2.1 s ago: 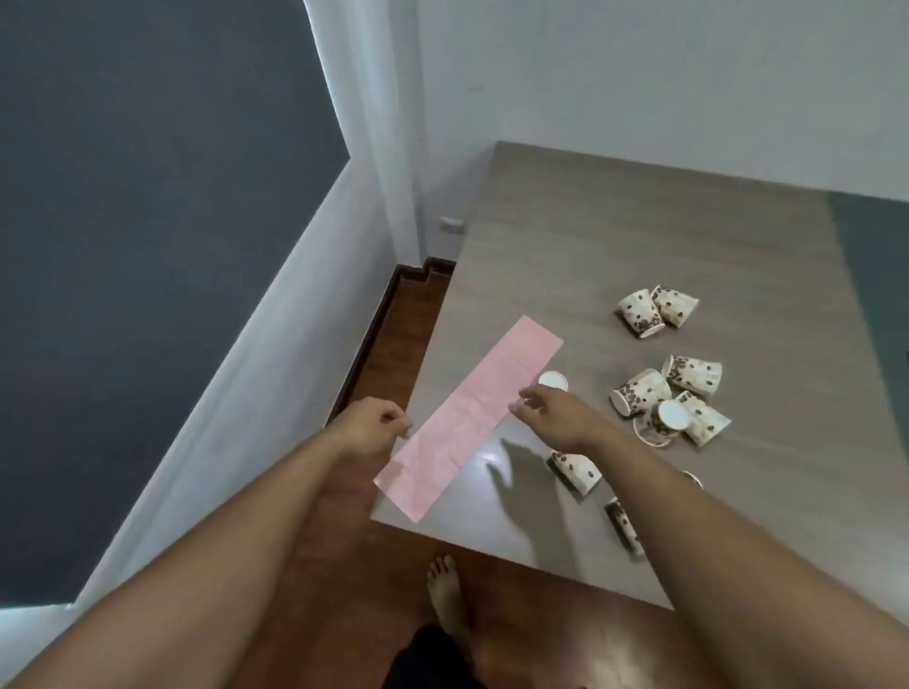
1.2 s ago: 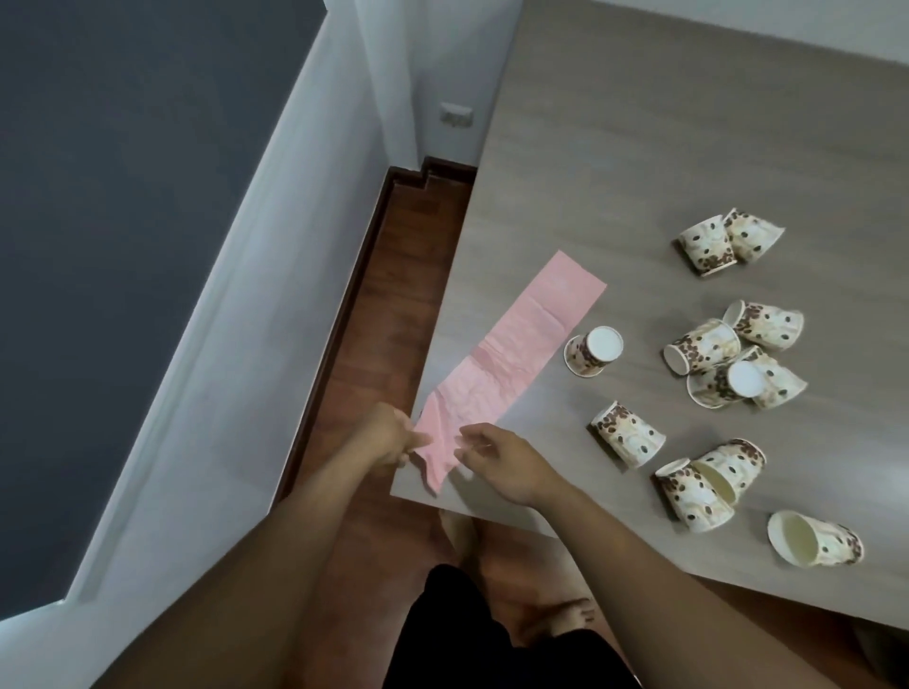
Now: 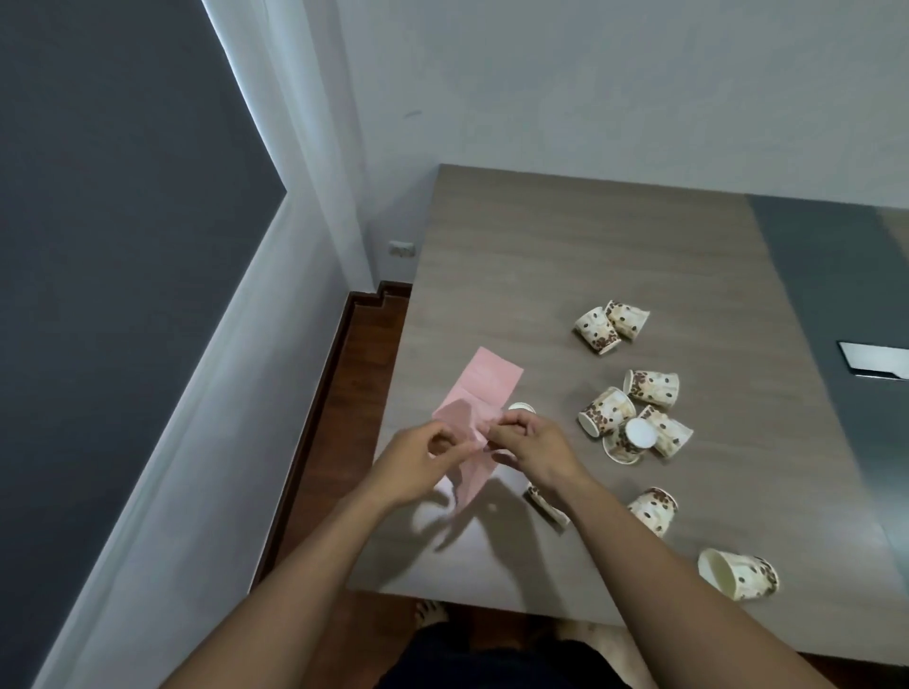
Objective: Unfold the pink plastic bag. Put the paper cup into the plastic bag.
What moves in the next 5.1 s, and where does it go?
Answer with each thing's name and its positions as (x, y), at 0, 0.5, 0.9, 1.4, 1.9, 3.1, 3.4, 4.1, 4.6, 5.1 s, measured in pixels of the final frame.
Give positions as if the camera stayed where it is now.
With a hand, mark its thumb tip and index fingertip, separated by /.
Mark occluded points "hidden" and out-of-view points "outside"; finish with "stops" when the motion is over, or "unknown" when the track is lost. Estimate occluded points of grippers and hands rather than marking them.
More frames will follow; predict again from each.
pink plastic bag: (473, 419) (468, 424) (463, 424) (457, 440) (446, 464) (469, 496) (474, 499) (464, 501) (471, 509) (469, 489)
patterned paper cup: (547, 504) (547, 504) (547, 504) (547, 504) (547, 504) (547, 504) (547, 504) (555, 494) (561, 486) (453, 483)
left hand: (474, 446)/(463, 452) (487, 449)/(473, 457) (478, 457)/(469, 446) (465, 459)/(412, 462) (418, 460)/(380, 413) (434, 431)/(444, 447) (429, 443)/(434, 459) (426, 428)/(401, 474) (420, 428)/(415, 463) (425, 411)/(421, 453)
right hand: (479, 429)/(489, 427) (500, 410)/(493, 426) (495, 429)/(485, 440) (496, 442)/(493, 454) (523, 441)/(527, 449) (479, 550)/(507, 461) (477, 529)/(486, 477) (545, 461)/(538, 471) (566, 482)/(569, 502) (469, 488)/(485, 501)

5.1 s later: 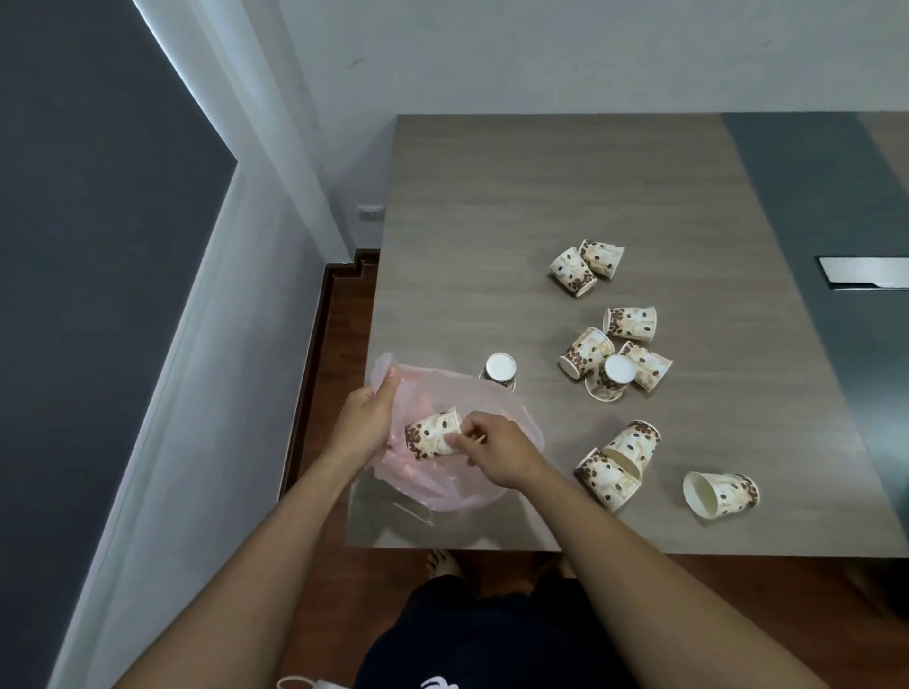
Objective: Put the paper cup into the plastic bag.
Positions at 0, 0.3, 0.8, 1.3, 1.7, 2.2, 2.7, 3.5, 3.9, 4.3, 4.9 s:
pink plastic bag: (449, 438) (428, 409) (467, 418) (461, 429) (444, 429) (441, 431) (467, 433) (554, 454) (582, 463) (555, 463) (483, 446)
patterned paper cup: (433, 433) (474, 441) (490, 435) (496, 437) (486, 450) (474, 447) (497, 412) (602, 444) (645, 453) (602, 450) (538, 444)
patterned paper cup: (606, 479) (606, 479) (602, 469) (594, 483) (501, 415) (434, 449) (460, 437) (604, 468) (624, 465) (577, 455) (505, 439)
patterned paper cup: (721, 494) (721, 494) (721, 494) (721, 494) (721, 494) (721, 494) (721, 494) (715, 489) (711, 437) (558, 449) (498, 479)
left hand: (395, 366)/(398, 407) (386, 349)/(404, 351) (423, 362)/(431, 389) (409, 379)/(421, 402) (418, 380)/(432, 405) (395, 381)/(410, 399) (407, 389)/(419, 417) (520, 411)/(537, 435) (511, 429)/(521, 467) (501, 414)/(518, 455) (432, 391)/(451, 412)
right hand: (449, 437)/(466, 448) (475, 447)/(488, 454) (595, 457)/(614, 450) (591, 494)/(604, 467) (501, 409)/(515, 409) (512, 440)/(519, 452) (585, 393)/(578, 408) (712, 513)/(713, 474) (698, 437)/(723, 420) (574, 462)/(574, 432) (586, 412)/(590, 413)

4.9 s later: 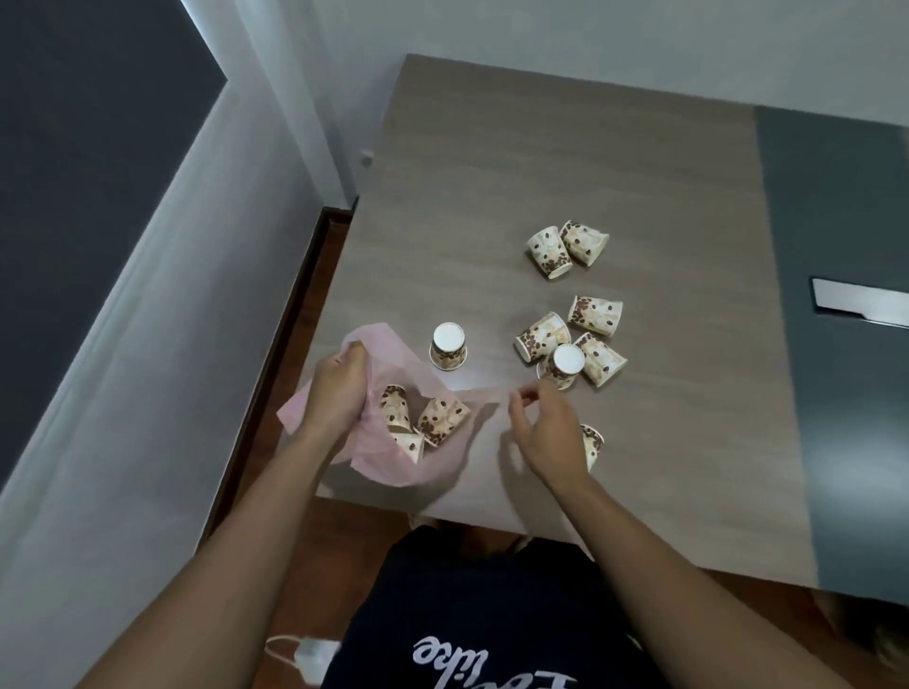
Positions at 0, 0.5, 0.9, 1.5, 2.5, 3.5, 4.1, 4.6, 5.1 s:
pink plastic bag: (398, 412) (407, 397) (385, 398) (384, 368) (388, 384) (402, 385) (383, 365) (393, 279) (415, 277)
patterned paper cup: (442, 419) (450, 411) (436, 397) (415, 375) (415, 379) hidden hidden hidden hidden
patterned paper cup: (395, 408) (406, 393) hidden hidden hidden hidden hidden hidden hidden
patterned paper cup: (589, 445) (576, 453) (407, 404) (377, 363) (378, 350) hidden hidden hidden hidden
patterned paper cup: (449, 345) (449, 345) (449, 345) (449, 345) (455, 330) (415, 331) (375, 339) hidden hidden
left hand: (354, 349)/(371, 373) (375, 329)/(387, 351) (381, 338)/(389, 358) (317, 310)/(343, 319) (323, 335)/(313, 372) (345, 311)/(364, 318) (328, 278)/(352, 284) (282, 206)/(274, 242) (311, 196)/(300, 239)
right hand: (513, 396)/(519, 398) (557, 454)/(586, 471) (426, 398)/(419, 414) (440, 433)/(475, 342) (445, 340)/(467, 316) (444, 359)/(421, 305) (457, 335)/(445, 313) (527, 189)/(518, 234) (580, 194)/(580, 228)

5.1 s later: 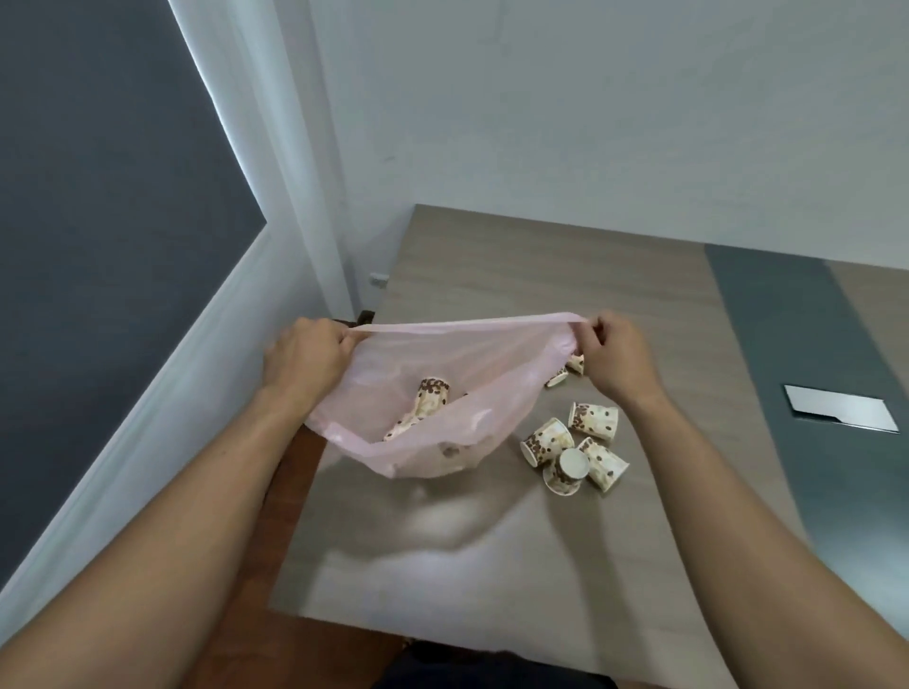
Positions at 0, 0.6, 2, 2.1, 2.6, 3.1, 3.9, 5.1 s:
pink plastic bag: (440, 393) (489, 434) (484, 437) (486, 438) (523, 441) (515, 442) (518, 429) (490, 448)
patterned paper cup: (567, 470) (580, 476) (492, 436) (495, 434) hidden hidden hidden hidden
patterned paper cup: (602, 465) (602, 465) (602, 465) (602, 465) (611, 465) (596, 484) (491, 445) hidden
patterned paper cup: (545, 442) (545, 442) (545, 442) (545, 442) (545, 442) (545, 442) hidden (545, 390)
left hand: (355, 326)/(342, 361) (426, 367)/(413, 423) (439, 365)/(424, 409) (439, 368)/(425, 409) (471, 369)/(466, 398) (460, 374)/(468, 387) (493, 366)/(467, 406) (420, 393)/(430, 435)
right hand: (577, 326)/(580, 352) (560, 495)/(578, 473) (477, 434)/(481, 421) (492, 433)/(497, 421) (623, 448)/(609, 448) (597, 492)/(611, 507) (505, 420)/(509, 432) (568, 375)/(556, 390)

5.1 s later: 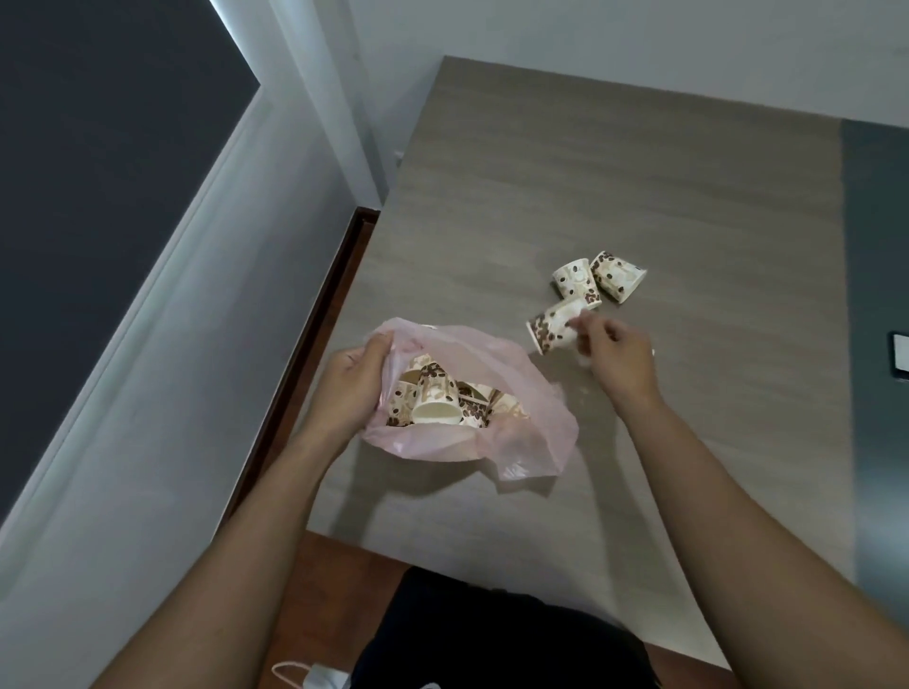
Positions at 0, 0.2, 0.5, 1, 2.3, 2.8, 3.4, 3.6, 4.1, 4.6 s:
pink plastic bag: (469, 401) (471, 394) (455, 392) (492, 375) (511, 381) (511, 378) (530, 339) (518, 333) (513, 329) (508, 338)
patterned paper cup: (560, 324) (527, 297) (446, 350) (484, 375) hidden hidden hidden hidden hidden hidden
patterned paper cup: (623, 362) (623, 362) (623, 362) (623, 362) (576, 335) (515, 339) (532, 307) (525, 300) stops
patterned paper cup: (575, 281) (575, 281) (575, 281) (575, 281) (575, 281) (575, 281) (575, 281) (575, 281) (582, 282) (579, 239)
left hand: (387, 332)/(399, 380) (391, 311)/(395, 366) (403, 299)/(385, 354) (468, 267)/(459, 325) (469, 275)/(481, 287) (473, 284)/(494, 285) (488, 241)/(508, 231) (475, 250)/(496, 245) (466, 254)/(481, 254) (470, 245)/(483, 254)
right hand: (587, 312)/(569, 330) (592, 271)/(564, 303) (478, 374)/(460, 379) (473, 404)/(469, 410) (617, 280)/(622, 331) (548, 351)/(526, 354) (657, 261)/(633, 278) (603, 277)/(598, 281) (572, 317)/(574, 297) (585, 291)/(585, 260)

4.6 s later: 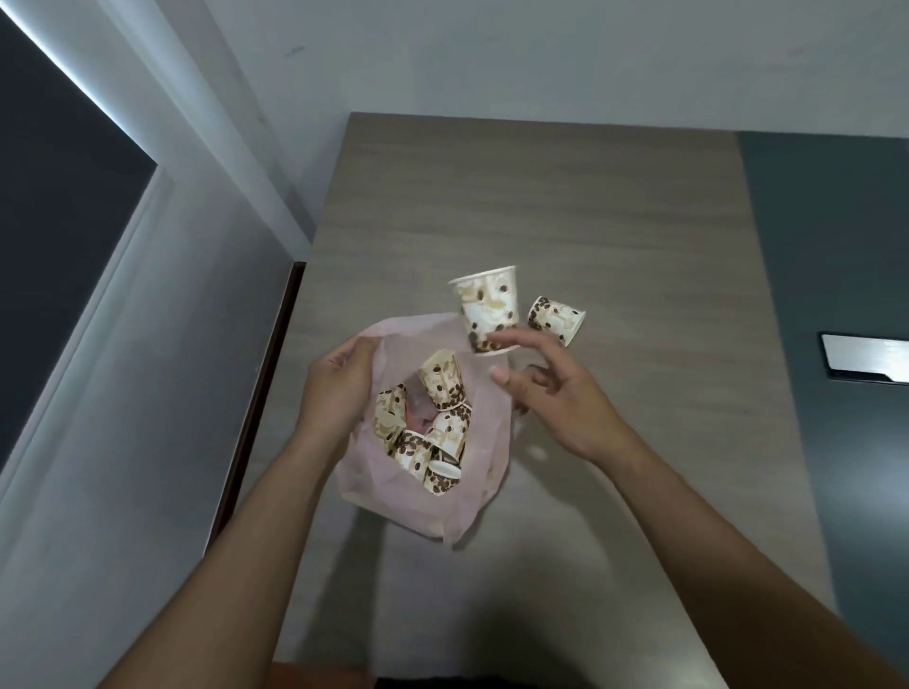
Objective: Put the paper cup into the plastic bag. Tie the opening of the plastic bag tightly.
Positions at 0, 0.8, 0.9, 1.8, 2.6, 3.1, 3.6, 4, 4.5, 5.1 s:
pink plastic bag: (429, 426) (432, 417) (433, 418) (421, 435) (395, 449) (418, 425) (400, 441) (409, 440) (406, 434) (388, 460)
patterned paper cup: (487, 308) (424, 395) (424, 394) hidden hidden hidden hidden hidden hidden hidden
patterned paper cup: (557, 321) (551, 323) (552, 322) (458, 373) (385, 364) hidden hidden hidden hidden hidden
left hand: (370, 335)/(390, 338) (382, 324)/(406, 329) (384, 324)/(408, 330) (358, 324)/(379, 340) (233, 259)/(279, 245) (232, 320)/(253, 341) (223, 345)/(259, 349) (266, 356)/(262, 356) (241, 338)/(245, 344) (180, 327)/(164, 348)
right hand: (494, 375)/(492, 337) (556, 337)/(556, 336) (555, 336)/(552, 333) (508, 376)/(480, 395) (470, 377)/(486, 359) (539, 415)/(563, 420) (527, 451)/(559, 462) (574, 429)/(605, 439) (581, 432)/(616, 431) (618, 423)/(595, 432)

